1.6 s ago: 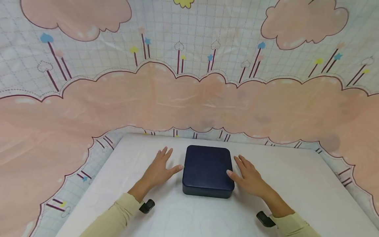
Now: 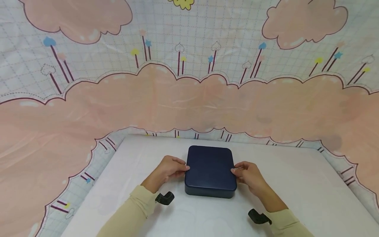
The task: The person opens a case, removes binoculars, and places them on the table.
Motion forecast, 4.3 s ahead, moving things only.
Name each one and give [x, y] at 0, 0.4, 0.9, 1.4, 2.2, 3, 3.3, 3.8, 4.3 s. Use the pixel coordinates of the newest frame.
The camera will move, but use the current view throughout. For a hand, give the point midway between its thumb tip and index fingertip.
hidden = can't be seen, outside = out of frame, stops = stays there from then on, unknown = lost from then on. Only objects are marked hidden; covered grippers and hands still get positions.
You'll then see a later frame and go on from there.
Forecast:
navy blue square case lid: [211, 167] [211, 167] [211, 167] [210, 167] [208, 162] [197, 155] [192, 153] [180, 153] [172, 153]
left hand: [184, 166] [184, 168] [185, 168] [185, 167] [181, 162] [169, 156] [164, 155] [153, 155] [144, 155]
right hand: [228, 169] [228, 171] [229, 171] [228, 171] [226, 166] [216, 158] [211, 158] [201, 157] [193, 157]

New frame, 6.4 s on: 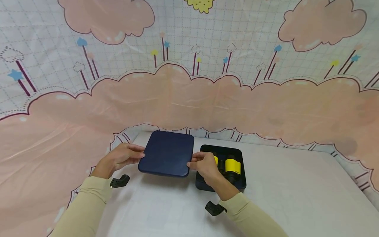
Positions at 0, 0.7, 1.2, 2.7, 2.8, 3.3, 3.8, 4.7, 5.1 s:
navy blue square case lid: [167, 153] [165, 155] [161, 157] [156, 163] [156, 163] [155, 166] [155, 167] [153, 169] [152, 170]
left hand: [142, 152] [140, 154] [137, 157] [132, 163] [132, 164] [130, 167] [131, 168] [130, 170] [128, 171]
right hand: [185, 160] [182, 163] [179, 165] [173, 173] [172, 173] [171, 176] [171, 178] [169, 180] [168, 180]

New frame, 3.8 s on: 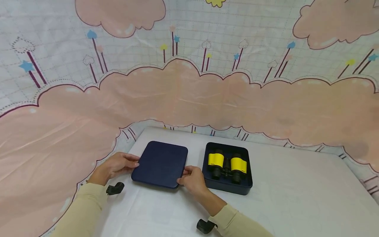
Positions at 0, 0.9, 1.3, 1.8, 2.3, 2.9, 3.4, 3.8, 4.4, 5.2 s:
left hand: [137, 163] [136, 165] [134, 166] [130, 167] [137, 159] [155, 156] [173, 154] [184, 153] [199, 161] [201, 168]
right hand: [177, 174] [175, 176] [174, 177] [174, 177] [177, 173] [187, 167] [203, 162] [213, 158] [222, 158] [221, 163]

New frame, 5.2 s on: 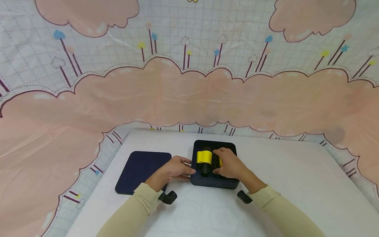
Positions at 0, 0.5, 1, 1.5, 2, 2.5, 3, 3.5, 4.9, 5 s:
yellow and black binoculars: [215, 161] [214, 160] [214, 160] [215, 159] [215, 161] [215, 161] [216, 160] [217, 158] [229, 152] [231, 152]
right hand: [210, 161] [208, 163] [208, 164] [208, 164] [208, 165] [208, 165] [208, 164] [210, 161] [222, 155] [223, 155]

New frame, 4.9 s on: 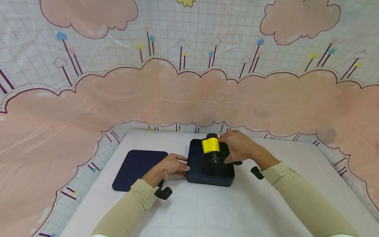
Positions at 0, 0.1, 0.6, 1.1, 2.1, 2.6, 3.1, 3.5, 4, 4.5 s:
yellow and black binoculars: [224, 149] [225, 149] [232, 149] [238, 150] [256, 152] [263, 154] [268, 157] [270, 158] [271, 160] [270, 162]
right hand: [217, 152] [218, 152] [225, 152] [231, 152] [249, 156] [256, 158] [261, 161] [264, 162] [264, 164] unknown

